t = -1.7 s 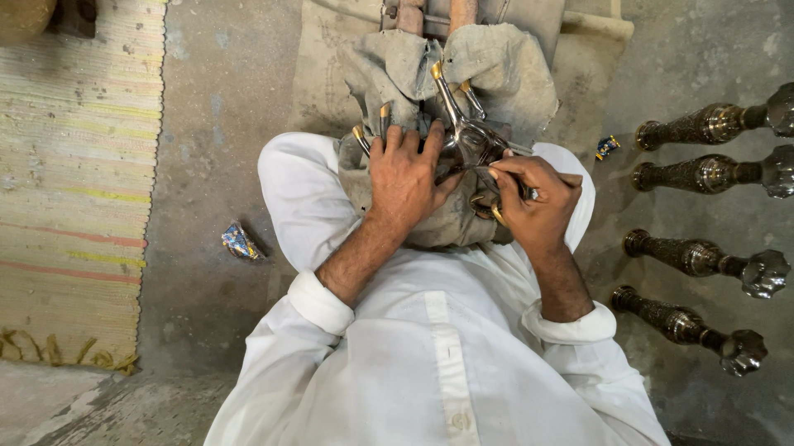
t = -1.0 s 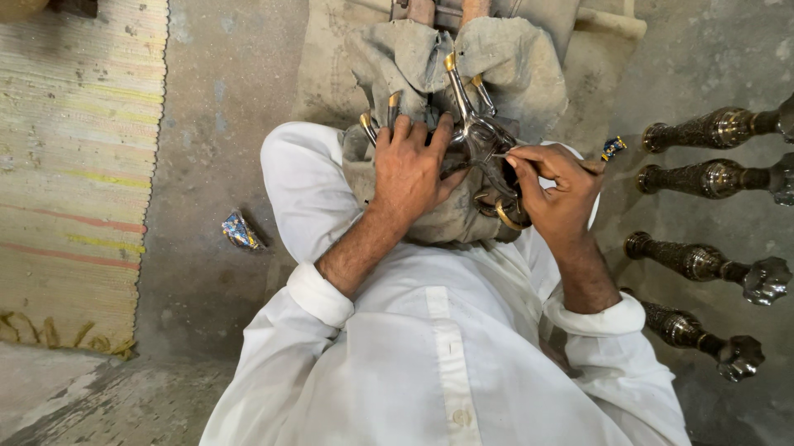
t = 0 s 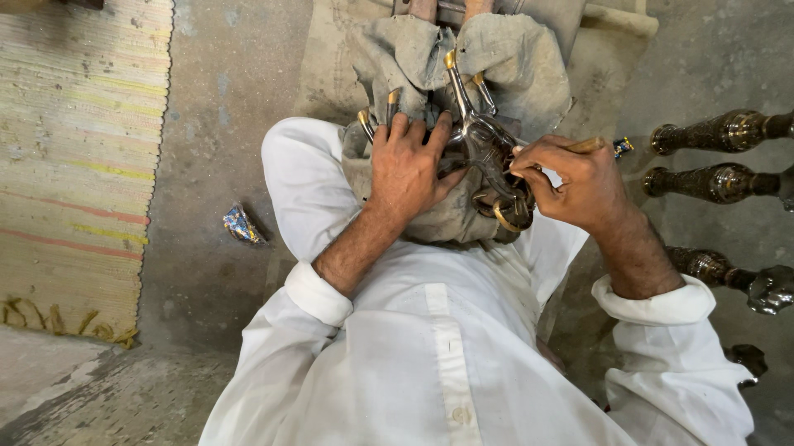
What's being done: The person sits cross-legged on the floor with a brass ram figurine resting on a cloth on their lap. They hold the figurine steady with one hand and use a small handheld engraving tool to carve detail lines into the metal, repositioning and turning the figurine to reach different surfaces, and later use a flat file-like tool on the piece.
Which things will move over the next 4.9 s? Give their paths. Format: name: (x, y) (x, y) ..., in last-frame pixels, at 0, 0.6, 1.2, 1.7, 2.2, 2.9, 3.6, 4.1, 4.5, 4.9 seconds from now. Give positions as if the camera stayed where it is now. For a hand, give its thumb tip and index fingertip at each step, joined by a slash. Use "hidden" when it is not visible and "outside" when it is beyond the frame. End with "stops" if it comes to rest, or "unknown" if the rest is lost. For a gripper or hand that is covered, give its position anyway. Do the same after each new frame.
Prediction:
dark brass ram figurine: (471, 144) (476, 137) (481, 136) (487, 136) (483, 140) (481, 142) (481, 140) (478, 142) stops
wooden-handled engraving tool: (558, 154) (568, 146) (548, 127) (555, 130) (550, 136) (549, 153) (554, 124) (549, 120) stops
left hand: (463, 172)/(445, 114) (464, 169)/(449, 109) (464, 167)/(461, 107) (457, 151)/(468, 110) (452, 153)/(464, 109) (451, 156)/(468, 105) (451, 158)/(467, 106) (454, 165)/(468, 108) (453, 167)/(467, 107) (454, 166)/(461, 108)
right hand: (522, 167)/(518, 164) (522, 154)/(521, 145) (507, 130)/(512, 122) (521, 127)/(526, 124) (513, 134)/(519, 130) (511, 153)/(512, 148) (510, 136)/(512, 127) (516, 142)/(510, 136) (516, 141)/(509, 134) (511, 135)/(509, 125)

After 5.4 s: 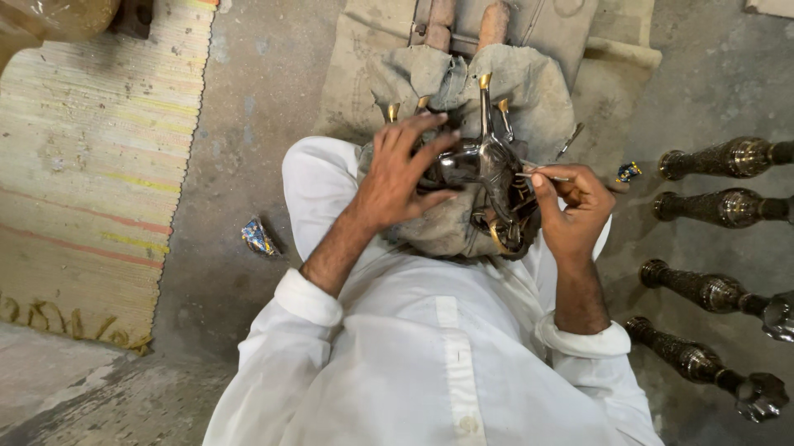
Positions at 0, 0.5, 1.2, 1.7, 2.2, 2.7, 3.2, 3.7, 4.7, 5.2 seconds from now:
dark brass ram figurine: (464, 165) (465, 156) (467, 142) (451, 183) (459, 167) (459, 159) (454, 164) (459, 173) stops
wooden-handled engraving tool: (566, 180) (519, 83) (528, 193) (474, 247) (557, 206) (536, 184) (542, 187) (550, 171) (544, 173) (545, 184)
left hand: (452, 197)/(451, 136) (494, 260)/(495, 241) (393, 143)/(394, 143) (467, 89)/(458, 80) (478, 48)/(483, 19) (439, 92)/(363, 50) (449, 194)/(406, 130) (449, 196)/(411, 130) stops
right hand: (538, 178)/(543, 174) (477, 77)/(483, 85) (515, 191)/(511, 188) (448, 247)/(442, 238) (524, 207)/(548, 184) (506, 179)/(527, 172) (515, 182)/(533, 176) (515, 167)/(522, 159) (511, 171)/(514, 163) (514, 179)/(515, 172)

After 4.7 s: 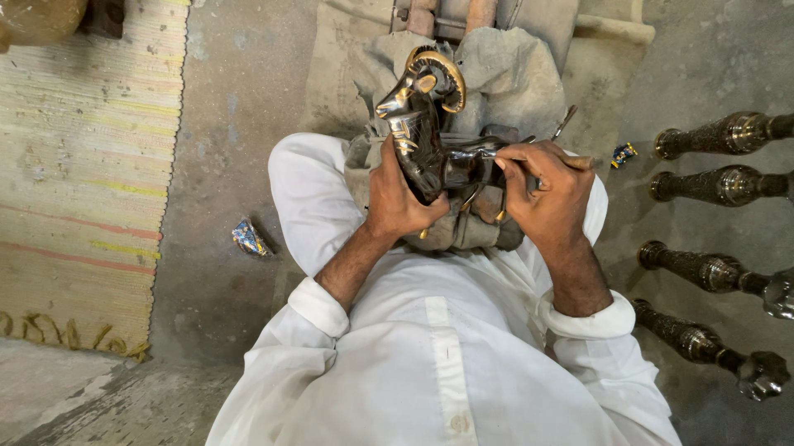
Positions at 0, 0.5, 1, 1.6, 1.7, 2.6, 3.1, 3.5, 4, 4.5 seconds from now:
wooden-handled engraving tool: (537, 160) (539, 171) (536, 183) (536, 148) (537, 148) (540, 172) (536, 179) (535, 180) (549, 123) (536, 118)
right hand: (503, 159)/(506, 151) (507, 168)/(507, 161) (505, 177)/(503, 173) (500, 147)/(508, 139) (499, 147)/(507, 139) (504, 169)/(504, 162) (502, 174)/(503, 172) (503, 174)/(502, 172) (507, 139)/(510, 131) (500, 139)/(501, 133)

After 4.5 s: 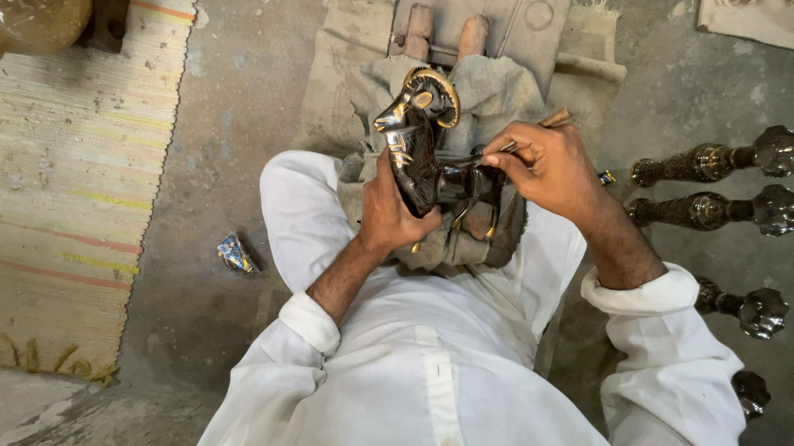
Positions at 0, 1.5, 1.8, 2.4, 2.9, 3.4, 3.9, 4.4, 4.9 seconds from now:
wooden-handled engraving tool: (524, 140) (530, 154) (533, 163) (537, 184) (534, 190) (533, 198) (530, 206) (553, 153) (529, 143)
right hand: (490, 159)/(491, 154) (497, 170)/(499, 163) (502, 175)/(500, 168) (503, 183)/(502, 177) (500, 185)/(502, 182) (498, 193)/(498, 189) (499, 200)/(498, 197) (516, 161)/(517, 158) (492, 160)/(496, 155)

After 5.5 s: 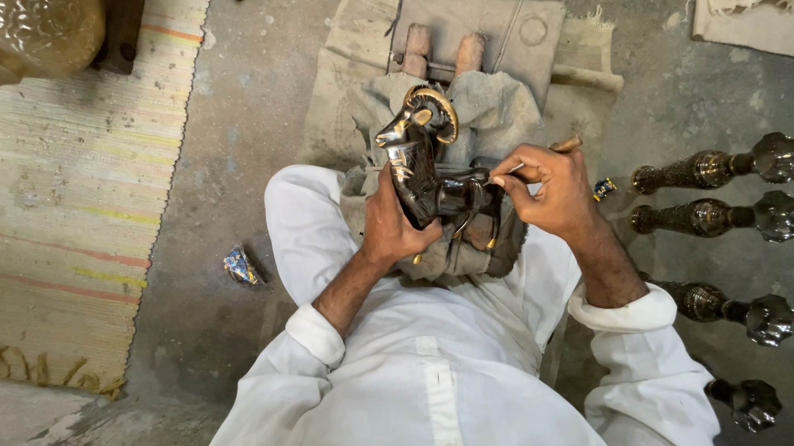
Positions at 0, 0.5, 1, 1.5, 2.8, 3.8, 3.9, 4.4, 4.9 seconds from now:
dark brass ram figurine: (445, 193) (446, 194) (443, 194) (444, 191) (425, 181) (422, 170) stops
wooden-handled engraving tool: (533, 162) (539, 178) (538, 198) (537, 205) (527, 213) (553, 223) (547, 212) (507, 134) (504, 125)
left hand: (434, 217)/(396, 153) (434, 217)/(394, 152) (434, 216)/(394, 151) (434, 216)/(393, 150) (413, 205)/(366, 148) (427, 242)/(431, 207) (434, 230)/(427, 195) (429, 213)/(421, 185) (284, 225)/(284, 210)
right hand: (498, 178)/(501, 175) (502, 186)/(503, 180) (505, 195)/(504, 189) (503, 202)/(500, 200) (488, 210)/(492, 202) (530, 216)/(525, 202) (539, 202)/(538, 181) (485, 138)/(502, 101) (514, 167)/(524, 145)

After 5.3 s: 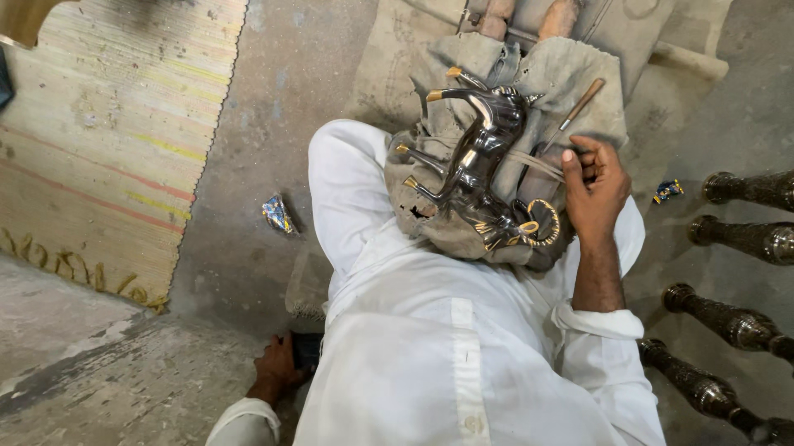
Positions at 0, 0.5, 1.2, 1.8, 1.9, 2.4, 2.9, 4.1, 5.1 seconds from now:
black hinged tool case: (306, 351) (304, 332) (385, 203) (451, 236) (453, 225) (444, 218) (437, 223) (445, 234) (302, 231)
two-pronged metal divider: hidden hidden hidden hidden hidden (456, 207) (454, 197) (515, 179) (580, 180)
left hand: (317, 366)/(290, 322) (300, 358)/(287, 320) (387, 222)/(371, 161) (436, 221)/(478, 201) (427, 237)/(473, 199) (413, 211)/(427, 209) (422, 221)/(441, 217) (441, 228)/(462, 221) (295, 244)/(278, 193)
right hand: (568, 152)/(576, 141) (566, 154)/(570, 145) (460, 232)/(466, 184) (490, 206)/(432, 191) (493, 198)/(434, 187) (486, 199)/(451, 194) (459, 224)/(477, 198) (535, 204)/(501, 195) (579, 205)/(557, 192)

